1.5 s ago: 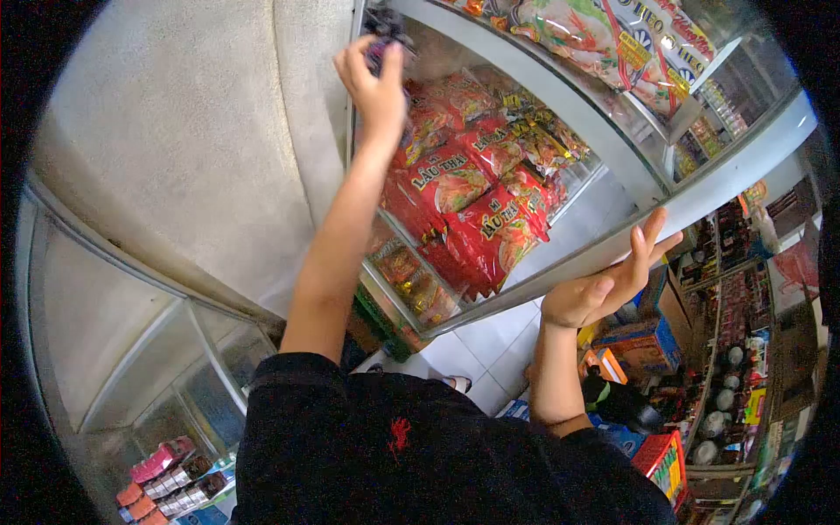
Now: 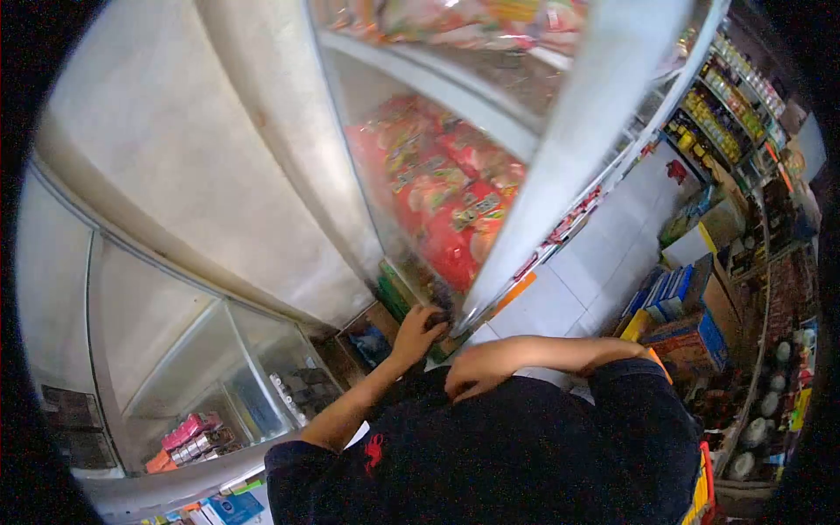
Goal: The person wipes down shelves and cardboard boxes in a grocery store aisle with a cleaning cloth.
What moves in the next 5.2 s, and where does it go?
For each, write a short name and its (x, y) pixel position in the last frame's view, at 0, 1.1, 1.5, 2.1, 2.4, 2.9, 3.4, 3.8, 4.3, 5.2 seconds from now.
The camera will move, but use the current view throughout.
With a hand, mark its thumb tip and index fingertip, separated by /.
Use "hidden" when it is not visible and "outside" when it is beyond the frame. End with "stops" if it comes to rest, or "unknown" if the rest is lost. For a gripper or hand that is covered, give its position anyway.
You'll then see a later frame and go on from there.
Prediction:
dark patterned cleaning cloth: (437, 320) (245, 393) (49, 314) hidden hidden hidden hidden hidden hidden (118, 379)
left hand: (445, 327)/(440, 314) (352, 444)/(275, 410) outside unknown
right hand: (455, 396)/(452, 389) (264, 374)/(249, 339) unknown

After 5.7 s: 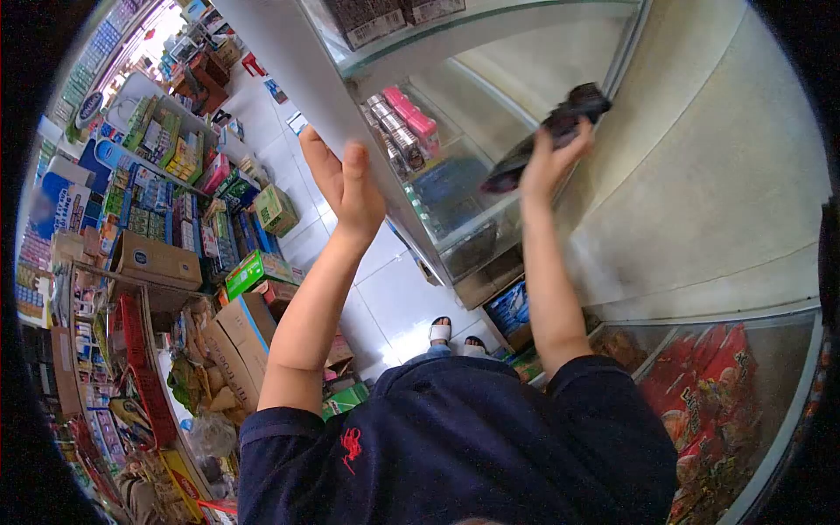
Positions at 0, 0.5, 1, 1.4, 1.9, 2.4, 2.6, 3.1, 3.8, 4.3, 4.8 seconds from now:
dark patterned cleaning cloth: (556, 129) (498, 200) (495, 238) (454, 289) (469, 434) outside outside outside outside stops
left hand: (348, 142)/(336, 124) (345, 144)/(344, 122) (346, 155)/(338, 118) (412, 314)/(411, 287) (451, 428)/(491, 438) outside outside outside outside outside/(634, 522) (624, 524)/(633, 520)
right hand: (540, 127)/(580, 116) (493, 209)/(504, 193) (500, 232)/(510, 230) (457, 275)/(464, 261) (484, 438)/(501, 424) outside outside outside outside outside outside

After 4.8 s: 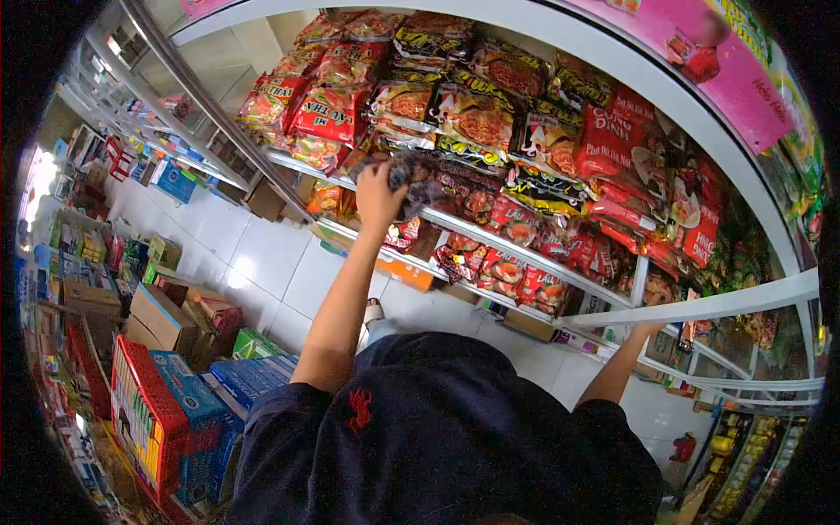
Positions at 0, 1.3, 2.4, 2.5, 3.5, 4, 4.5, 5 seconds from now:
dark patterned cleaning cloth: (404, 181) (413, 183) (525, 231) (509, 233) (553, 252) (540, 242) (550, 261) (564, 256)
left hand: (404, 187)/(390, 165) (391, 188)/(381, 173) (442, 219)/(447, 189) (444, 221)/(449, 193) (443, 217)/(446, 192) (443, 220)/(448, 191) (442, 217)/(447, 191) (441, 207)/(446, 193)
right hand: (658, 290)/(660, 290) (412, 205)/(429, 181) (517, 234)/(537, 228) (504, 238)/(524, 230) (550, 260)/(568, 252) (543, 248)/(562, 237) (555, 268)/(573, 258) (563, 267)/(576, 256)

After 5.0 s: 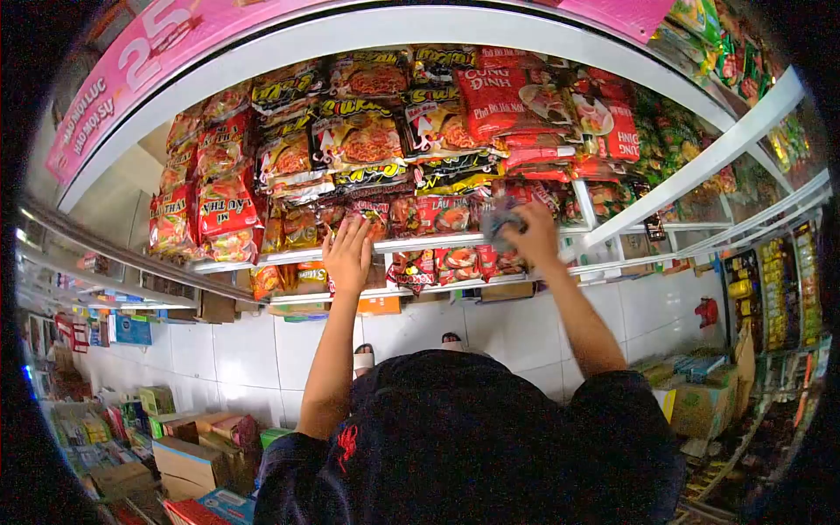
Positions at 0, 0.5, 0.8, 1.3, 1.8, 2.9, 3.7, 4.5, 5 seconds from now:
dark patterned cleaning cloth: (503, 222) (538, 209) (489, 223) (527, 202) (493, 279) (479, 215) (384, 284) (312, 234) (352, 228)
left hand: (368, 238)/(366, 223) (364, 237)/(366, 221) (364, 237)/(365, 221) (364, 238)/(365, 221) (365, 237)/(366, 220) (365, 236)/(366, 220) (396, 291)/(378, 271) (288, 243)/(298, 224) (322, 234)/(341, 217)
right hand: (507, 231)/(514, 215) (540, 216)/(553, 206) (503, 226)/(515, 210) (528, 205)/(540, 192) (494, 266)/(498, 255) (461, 205)/(462, 201) (393, 275)/(385, 276) (463, 231)/(468, 218) (460, 234)/(469, 218)

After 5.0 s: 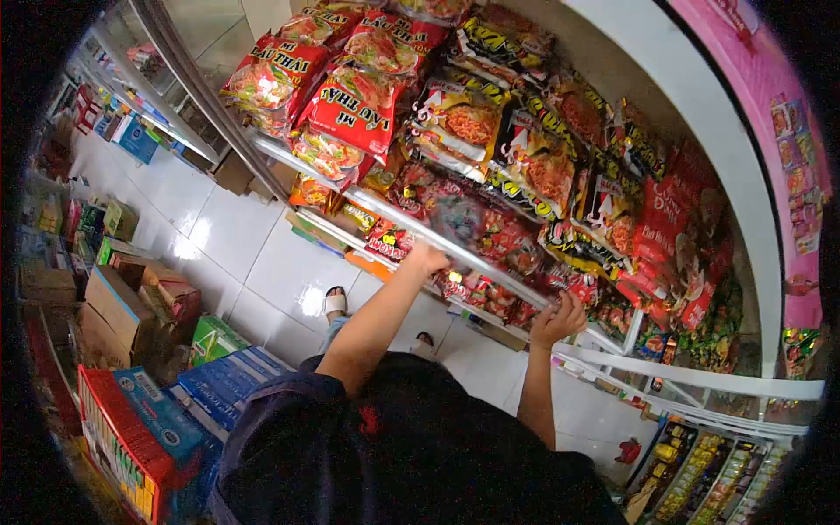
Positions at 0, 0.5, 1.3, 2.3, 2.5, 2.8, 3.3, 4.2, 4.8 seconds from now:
dark patterned cleaning cloth: (455, 220) (491, 231) (432, 299) (502, 250) (496, 312) (452, 326) (467, 455) outside outside
left hand: (423, 204)/(451, 202) (477, 207)/(499, 207) (440, 278)/(446, 275) (494, 271)/(494, 248) (498, 307)/(503, 280) (462, 317)/(468, 295) (475, 442)/(487, 430) outside outside
right hand: (550, 302)/(563, 291) (552, 303)/(564, 292) (552, 301)/(564, 292) (552, 302)/(564, 294) (528, 304)/(538, 296) (451, 327)/(487, 308) (462, 462)/(482, 460) outside outside

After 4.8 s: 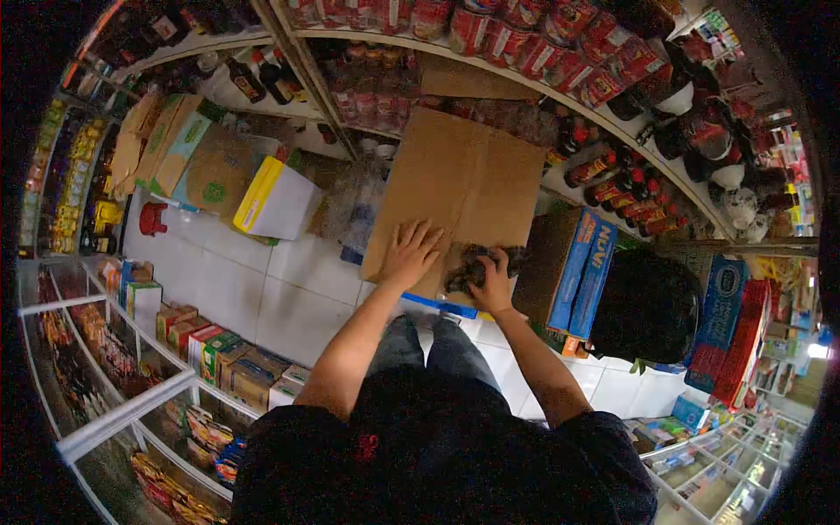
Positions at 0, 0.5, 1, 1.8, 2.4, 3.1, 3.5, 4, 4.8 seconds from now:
dark patterned cleaning cloth: (480, 268) (495, 153) (474, 251) (510, 181) (438, 232) (434, 186) (456, 126) (413, 273) (386, 210)
left hand: (437, 250)/(438, 229) (436, 254)/(435, 229) (434, 253)/(437, 229) (434, 252)/(437, 228) (419, 254)/(417, 230) (436, 188)/(443, 167) (462, 128)/(458, 107) (416, 280)/(422, 254) (391, 206)/(376, 185)
right hand: (472, 284)/(480, 257) (495, 163)/(497, 141) (470, 267)/(460, 246) (505, 189)/(516, 167) (449, 248)/(456, 214) (447, 251)/(464, 226) stops

